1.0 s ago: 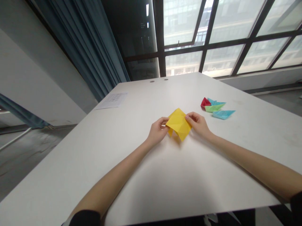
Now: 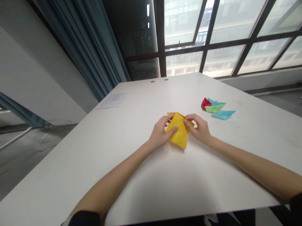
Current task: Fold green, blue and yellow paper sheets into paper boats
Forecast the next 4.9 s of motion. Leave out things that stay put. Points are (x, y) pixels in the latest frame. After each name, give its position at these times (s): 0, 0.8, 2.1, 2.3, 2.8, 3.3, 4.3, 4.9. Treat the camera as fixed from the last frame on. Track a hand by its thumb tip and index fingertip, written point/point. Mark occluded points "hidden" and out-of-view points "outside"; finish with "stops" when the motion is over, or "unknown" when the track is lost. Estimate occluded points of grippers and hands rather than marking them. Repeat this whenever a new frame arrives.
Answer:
yellow folded paper: (179, 130) (178, 131) (175, 117) (174, 124) (174, 129) (173, 131) (174, 129) (174, 128)
left hand: (178, 128)/(176, 116) (176, 124)/(173, 125) (161, 116)/(164, 121) (165, 123)/(163, 127) (168, 130)/(169, 126) (177, 138)/(172, 124) (171, 134)/(165, 123) (167, 131)/(164, 123)
right hand: (186, 122)/(185, 122) (185, 121)/(185, 122) (185, 120)/(184, 123) (184, 122)/(184, 127) (180, 128)/(178, 121) (177, 132)/(173, 124) (179, 131)/(179, 120) (182, 129)/(180, 123)

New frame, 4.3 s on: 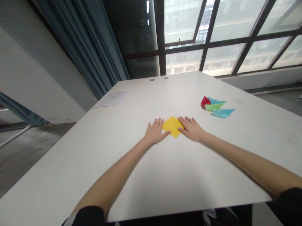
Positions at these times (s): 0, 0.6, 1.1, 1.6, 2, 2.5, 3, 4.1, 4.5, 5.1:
left hand: (170, 131)/(164, 120) (166, 128)/(164, 121) (166, 129)/(164, 121) (166, 129)/(163, 127) (166, 132)/(171, 130) (172, 134)/(171, 128) (173, 133)/(164, 132) (165, 127)/(166, 123) (165, 129)/(168, 127) (166, 133)/(171, 132)
right hand: (179, 128)/(178, 118) (181, 126)/(179, 120) (182, 126)/(180, 121) (185, 126)/(181, 125) (183, 127)/(178, 127) (179, 132)/(173, 129) (180, 128)/(179, 128) (179, 131)/(173, 130) stops

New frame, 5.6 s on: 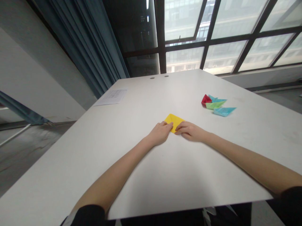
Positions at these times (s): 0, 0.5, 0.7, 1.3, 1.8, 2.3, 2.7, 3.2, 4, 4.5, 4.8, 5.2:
yellow folded paper: (174, 123) (174, 123) (174, 122) (171, 117) (172, 114) (171, 120) (173, 124) (175, 125) (174, 127) (171, 126) (170, 126) (172, 130)
left hand: (169, 130)/(173, 128) (163, 123)/(161, 124) (163, 123)/(163, 124) (165, 123)/(161, 116) (165, 122)/(162, 116) (159, 121)/(161, 118) (163, 125)/(165, 124) (165, 125)/(165, 124) (163, 127)/(167, 127) (168, 128)/(165, 122) (166, 128)/(165, 123) (163, 129)/(167, 123)
right hand: (182, 133)/(176, 136) (182, 133)/(175, 135) (182, 133)/(175, 134) (178, 128)/(178, 126) (179, 121)/(184, 112) (182, 124)/(177, 124) (178, 132)/(176, 131) (182, 125)/(181, 121) (186, 125)/(180, 127) (180, 132)/(177, 131) stops

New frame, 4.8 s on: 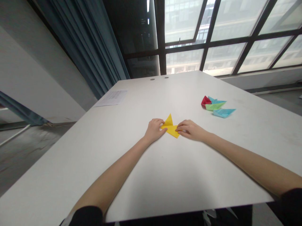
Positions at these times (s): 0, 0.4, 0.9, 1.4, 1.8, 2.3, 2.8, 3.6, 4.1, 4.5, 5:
yellow folded paper: (170, 127) (172, 131) (175, 130) (175, 130) (175, 129) (174, 124) (172, 123) (176, 127) (172, 122) (174, 125) (176, 126)
left hand: (166, 129)/(165, 124) (163, 130)/(167, 124) (173, 133)/(172, 131) (173, 133)/(170, 131) (173, 133)/(168, 125) (169, 127)/(169, 125) (170, 121)/(170, 123) (174, 127)/(172, 126) (173, 125)/(173, 124) (171, 125)/(173, 127) (171, 124)/(173, 126)
right hand: (179, 133)/(176, 132) (179, 133)/(176, 132) (179, 132)/(174, 126) (180, 131)/(179, 126) (182, 127)/(179, 124) (182, 123)/(182, 122) (179, 129)/(175, 124) (177, 128)/(176, 120) (177, 127)/(174, 123) (180, 124)/(177, 122) (183, 122)/(179, 120)

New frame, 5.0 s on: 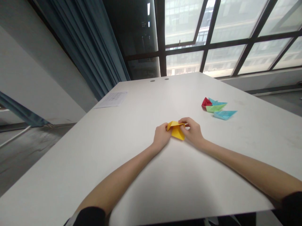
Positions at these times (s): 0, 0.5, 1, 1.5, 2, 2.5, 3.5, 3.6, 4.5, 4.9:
yellow folded paper: (176, 129) (173, 127) (175, 126) (175, 126) (174, 127) (178, 129) (174, 124) (173, 124) (173, 128) (176, 132)
left hand: (171, 128)/(173, 129) (170, 128)/(158, 115) (169, 126)/(170, 122) (171, 126)/(170, 123) (173, 128)/(166, 120) (177, 135)/(174, 126) (168, 127)/(166, 123) (167, 126)/(165, 123) (168, 126)/(166, 123) (169, 132)/(172, 131)

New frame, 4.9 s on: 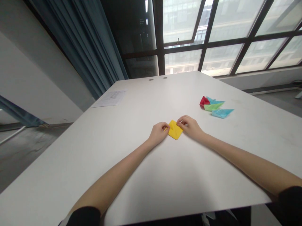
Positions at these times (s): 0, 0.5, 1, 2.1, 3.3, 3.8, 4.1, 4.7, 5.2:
left hand: (168, 129)/(170, 129) (164, 129)/(167, 128) (168, 133)/(170, 130) (168, 129)/(172, 126) (172, 136)/(168, 124) (168, 134)/(171, 123) (166, 129)/(169, 126) (168, 126)/(168, 124) (168, 131)/(171, 130)
right hand: (179, 125)/(177, 124) (177, 131)/(174, 130) (179, 132)/(177, 131) (180, 127)/(176, 127) (179, 126)/(177, 126) (180, 126)/(176, 126) (181, 128)/(175, 126) (179, 126)/(177, 123) (180, 129)/(177, 128)

